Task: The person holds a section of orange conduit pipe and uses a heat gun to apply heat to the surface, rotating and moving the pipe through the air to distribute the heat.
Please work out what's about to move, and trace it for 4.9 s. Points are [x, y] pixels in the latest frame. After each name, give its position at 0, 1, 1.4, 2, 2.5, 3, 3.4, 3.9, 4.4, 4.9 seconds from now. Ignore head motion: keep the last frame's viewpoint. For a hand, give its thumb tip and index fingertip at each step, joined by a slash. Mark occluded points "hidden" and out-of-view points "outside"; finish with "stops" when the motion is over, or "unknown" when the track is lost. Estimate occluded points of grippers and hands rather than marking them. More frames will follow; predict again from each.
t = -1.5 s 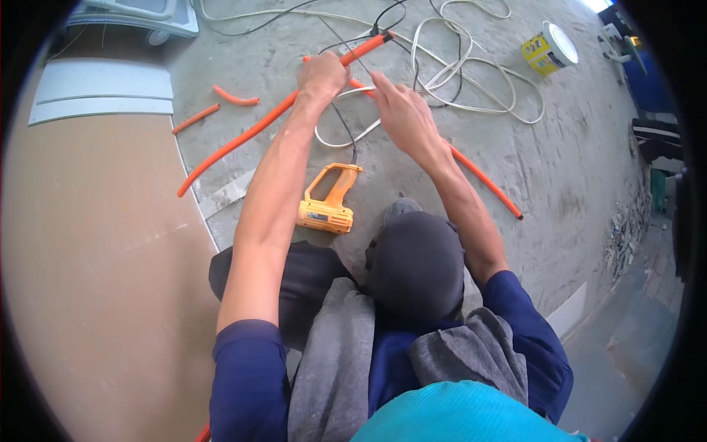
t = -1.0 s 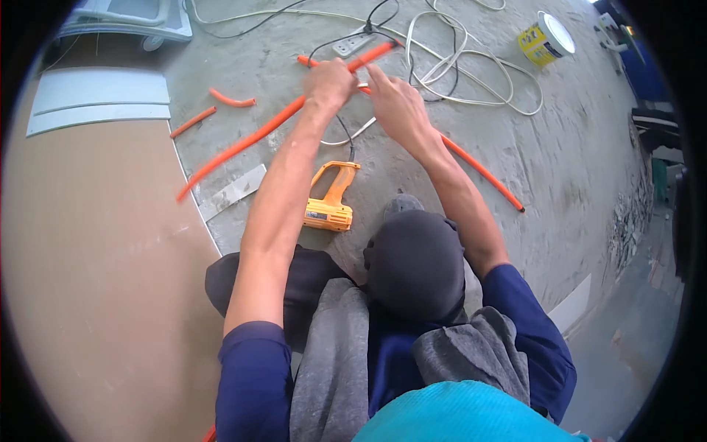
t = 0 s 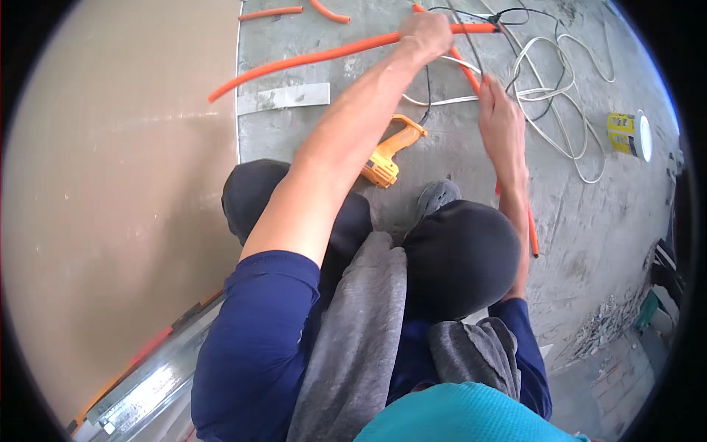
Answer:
long orange conduit pipe: [351, 48] [358, 50] [358, 49] [373, 53] [364, 54] [379, 57] [358, 54] [373, 62] [360, 61] [364, 61]
hacksaw blade with orange handle: [482, 72] [481, 73] [478, 76] [491, 88] [480, 89] [481, 75] [475, 87] [481, 82] [474, 92] [466, 86]
left hand: [451, 32]/[445, 32] [445, 33]/[435, 33] [443, 37]/[434, 35] [464, 55]/[454, 51] [453, 49]/[441, 47] [450, 51]/[439, 49] [443, 51]/[435, 49] [451, 57]/[440, 54] [445, 53]/[434, 51] [434, 54]/[429, 53]
right hand: [489, 83]/[487, 75] [487, 93]/[488, 80] [482, 94]/[485, 78] [497, 105]/[499, 93] [486, 98]/[489, 91] [483, 94]/[483, 89] [476, 95]/[479, 91] [481, 93]/[482, 88] [473, 100]/[476, 93] [471, 98]/[473, 91]

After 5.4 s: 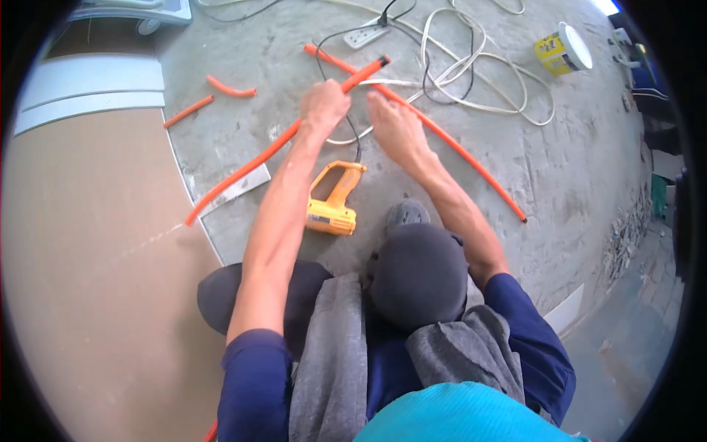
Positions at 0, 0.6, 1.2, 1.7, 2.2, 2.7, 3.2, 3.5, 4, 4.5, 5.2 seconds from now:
long orange conduit pipe: [285, 137] [286, 135] [281, 134] [258, 139] [271, 136] [257, 136] [263, 135] [284, 136] [289, 130] [270, 133] [254, 140]
hacksaw blade with orange handle: [370, 94] [373, 91] [367, 91] [359, 118] [363, 93] [359, 115] [368, 121] [371, 117] [377, 97] [370, 116] [370, 124]
left hand: [336, 92]/[329, 93] [338, 92]/[330, 94] [339, 91]/[333, 92] [326, 92]/[320, 92] [333, 89]/[325, 91] [325, 89]/[318, 92] [323, 93]/[315, 95] [345, 110]/[336, 111] [341, 95]/[336, 96] [328, 93]/[323, 95] [319, 88]/[310, 92]
right hand: [373, 111]/[373, 104] [373, 113]/[375, 105] [368, 100]/[371, 93] [372, 126]/[377, 122] [364, 113]/[368, 111] [366, 117]/[368, 113] [372, 132]/[374, 125] [375, 129]/[377, 123] [377, 121]/[380, 119] [370, 123]/[372, 117] [374, 133]/[377, 124]

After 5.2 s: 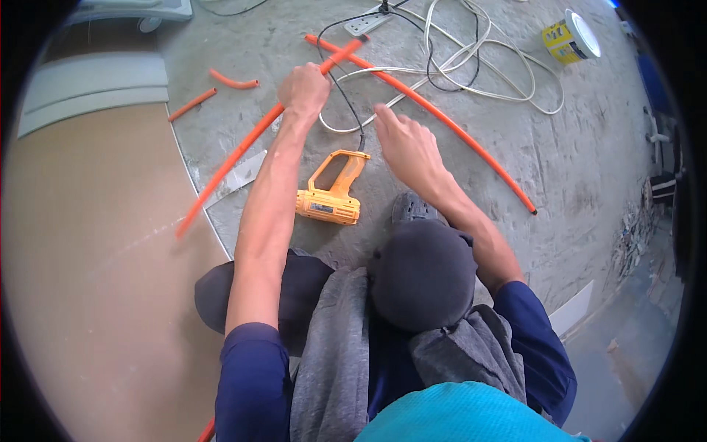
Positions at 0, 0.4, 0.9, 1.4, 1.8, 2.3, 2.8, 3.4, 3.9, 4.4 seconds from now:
long orange conduit pipe: [262, 126] [267, 121] [257, 125] [299, 111] [270, 121] [267, 121] [261, 115] [272, 117] [284, 131] [254, 117]
hacksaw blade with orange handle: [377, 107] [370, 99] [366, 107] [388, 76] [376, 107] [372, 108] [390, 103] [391, 138] stops
short orange pipe piece with black tip: hidden hidden hidden hidden hidden hidden [362, 44] [327, 69] hidden hidden
left hand: [328, 73]/[319, 78] [315, 68]/[308, 73] [311, 73]/[304, 77] [354, 77]/[346, 77] [342, 79]/[337, 82] [334, 80]/[329, 83] [328, 54]/[322, 57] [332, 64]/[311, 71] [363, 81]/[336, 79] [361, 76]/[351, 82]
right hand: [383, 117]/[386, 109] [373, 119]/[375, 107] [374, 122]/[375, 112] [387, 102]/[388, 96] [383, 113]/[385, 108] [380, 114]/[382, 110] [393, 109]/[394, 103] [396, 113]/[400, 92] [353, 55]/[353, 39] [371, 70]/[371, 63]

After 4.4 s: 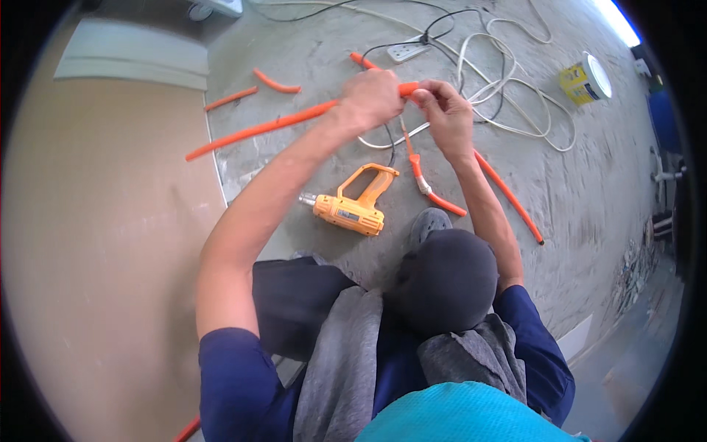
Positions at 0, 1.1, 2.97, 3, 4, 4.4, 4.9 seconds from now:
long orange conduit pipe: [304, 115] [351, 74] outside outside hidden [232, 8] [258, 106]
left hand: [406, 95]/[395, 100] [310, 88]/[304, 83] [137, 15]/[138, 8] [124, 17]/[126, 10] [56, 75]/[58, 65] [82, 82]/[92, 71] [228, 161]/[227, 185]
right hand: [418, 91]/[417, 85] [490, 97]/[482, 96] outside unknown

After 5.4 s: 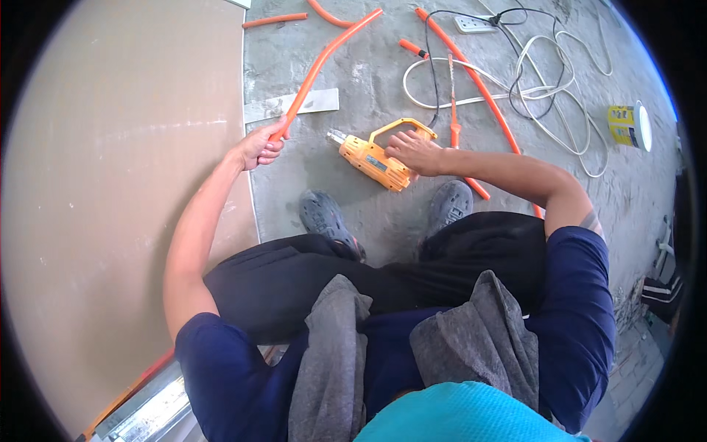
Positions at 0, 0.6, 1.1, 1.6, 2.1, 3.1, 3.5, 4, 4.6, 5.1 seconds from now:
long orange conduit pipe: [318, 63] [276, 68] [256, 81] [324, 44] [326, 40] [329, 40] [331, 32] [329, 33] [324, 29] [322, 30]
yellow heat gun: [378, 159] [381, 161] [393, 64] [403, 9] [340, 38] outside [367, 7] outside [372, 6] outside
left hand: [285, 112]/[283, 136] [259, 118]/[254, 134] [241, 141]/[238, 152] [317, 92]/[311, 91] [334, 84]/[322, 84] [310, 141]/[296, 140] [328, 105]/[310, 98] [320, 97]/[310, 91] [313, 78]/[310, 77] [304, 77]/[301, 80]
right hand: [413, 168]/[389, 153] [411, 165]/[398, 149] [407, 89]/[397, 86] [410, 28]/[413, 33] [363, 54]/[374, 49] [372, 13]/[389, 12] [373, 27]/[383, 22] [373, 12]/[386, 9] [383, 26]/[387, 21] [384, 2]/outside

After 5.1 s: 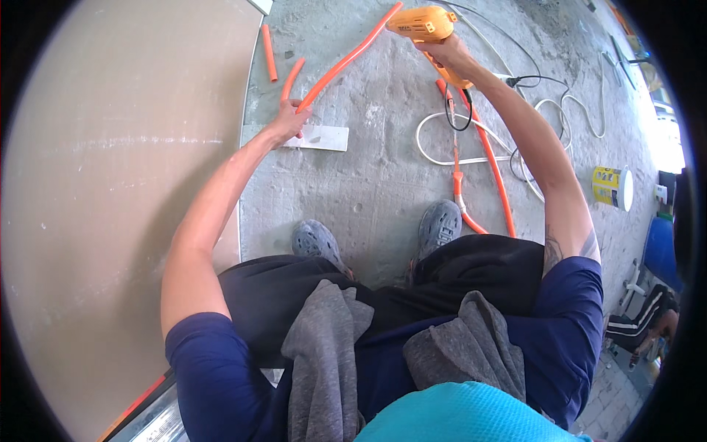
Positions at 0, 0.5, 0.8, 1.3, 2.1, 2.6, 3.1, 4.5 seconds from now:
long orange conduit pipe: [345, 61] [331, 82] [329, 93] [338, 81] [365, 50] [338, 67] [316, 23] outside
yellow heat gun: [426, 31] [402, 64] [382, 94] [374, 103] [466, 60] [470, 65] [485, 35] [428, 23]
left hand: [310, 106]/[304, 107] [315, 124]/[307, 123] [307, 126]/[297, 119] [293, 148]/[288, 148] [376, 36]/[387, 35] [341, 31]/[345, 29] [256, 62]/[255, 50] outside
right hand: [413, 43]/[422, 41] [400, 84]/[406, 79] [380, 112]/[385, 101] [372, 124]/[377, 109] [452, 64]/[455, 71] [453, 69]/[456, 75] [463, 40]/[472, 51] [408, 44]/[410, 45]

